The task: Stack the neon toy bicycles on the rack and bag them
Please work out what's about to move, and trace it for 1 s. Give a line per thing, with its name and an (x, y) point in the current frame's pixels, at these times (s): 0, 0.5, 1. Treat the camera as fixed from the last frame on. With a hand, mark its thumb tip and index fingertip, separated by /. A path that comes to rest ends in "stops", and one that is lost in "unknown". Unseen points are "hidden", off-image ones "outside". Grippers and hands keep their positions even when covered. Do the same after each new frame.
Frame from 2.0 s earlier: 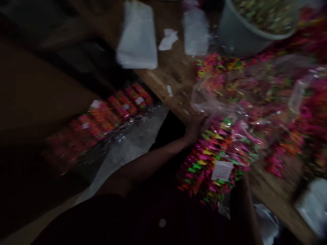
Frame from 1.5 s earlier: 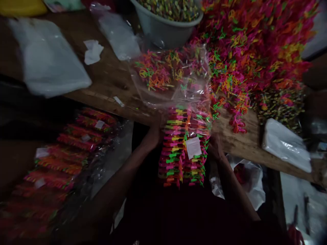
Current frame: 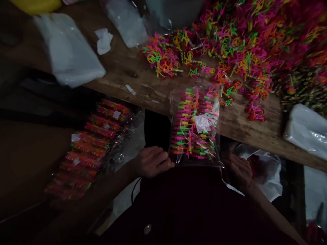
rack filled with neon toy bicycles: (195, 125) (208, 141) (65, 203)
clear plastic bag: (196, 127) (206, 152) (68, 225)

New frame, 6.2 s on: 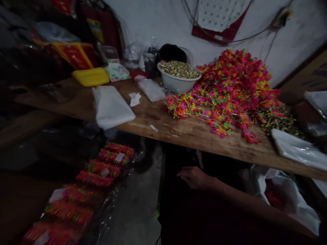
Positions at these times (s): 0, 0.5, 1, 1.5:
right hand: (181, 178)/(176, 178) (209, 140)/(203, 142) (211, 125)/(209, 124) (213, 124)/(210, 119)

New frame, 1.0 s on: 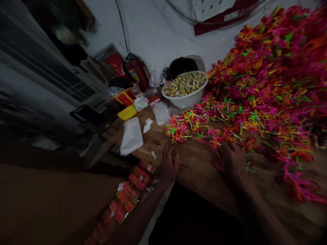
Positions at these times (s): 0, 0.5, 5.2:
right hand: (221, 150)/(220, 147) (215, 154)/(212, 146) outside

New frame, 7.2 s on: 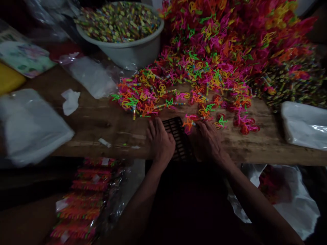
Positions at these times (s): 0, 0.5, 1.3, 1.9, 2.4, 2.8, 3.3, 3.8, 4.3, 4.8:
black slotted plastic rack: (176, 138) (172, 142) (185, 138) (187, 136) (192, 134) stops
orange toy bicycle with pink wheels: (190, 123) (191, 125) (170, 126) (159, 133) (158, 129) (157, 129) (158, 131) (160, 131) (160, 133) (159, 133)
orange toy bicycle with yellow wheel: hidden hidden hidden (203, 115) (203, 115) (193, 118) (180, 123) (182, 124) (176, 113) (170, 116)
left hand: (169, 135)/(160, 117) (164, 135)/(159, 120) (163, 138)/(160, 132) (164, 143)/(155, 125) (161, 127)/(164, 122) (162, 127)/(162, 119) (162, 130)/(163, 123) (163, 132)/(161, 118) (163, 133)/(167, 122) (163, 132)/(167, 124)
right hand: (198, 130)/(193, 126) (184, 129)/(186, 134) (162, 133)/(170, 139) (160, 135)/(161, 137) (161, 137)/(159, 138) (197, 114)/(192, 115) (186, 126)/(184, 127) (189, 128)/(188, 130) (174, 118)/(170, 118) (171, 119)/(165, 116)

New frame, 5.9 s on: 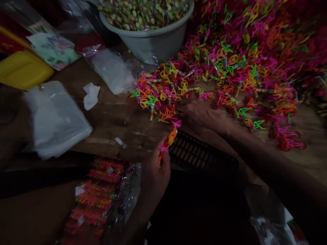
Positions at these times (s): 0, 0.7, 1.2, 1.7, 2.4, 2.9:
orange toy bicycle with pink wheels: (162, 153) (188, 153) (188, 153) (188, 153) (183, 152) (188, 150)
orange toy bicycle with yellow wheel: (174, 133) (174, 133) (194, 122) (198, 132) stops
orange and pink toy bicycle: hidden (232, 136) (216, 144) (206, 147) (203, 147) (208, 147)
left hand: (165, 149)/(169, 138) (194, 138)/(183, 115) (196, 128)/(196, 113) (195, 159)/(182, 137) (190, 149)/(188, 149) (180, 160)/(176, 139)
right hand: (183, 114)/(180, 116) (224, 138)/(227, 137) (214, 147)/(209, 142) (202, 151)/(200, 150) (199, 152)/(197, 148) (202, 152)/(200, 153)

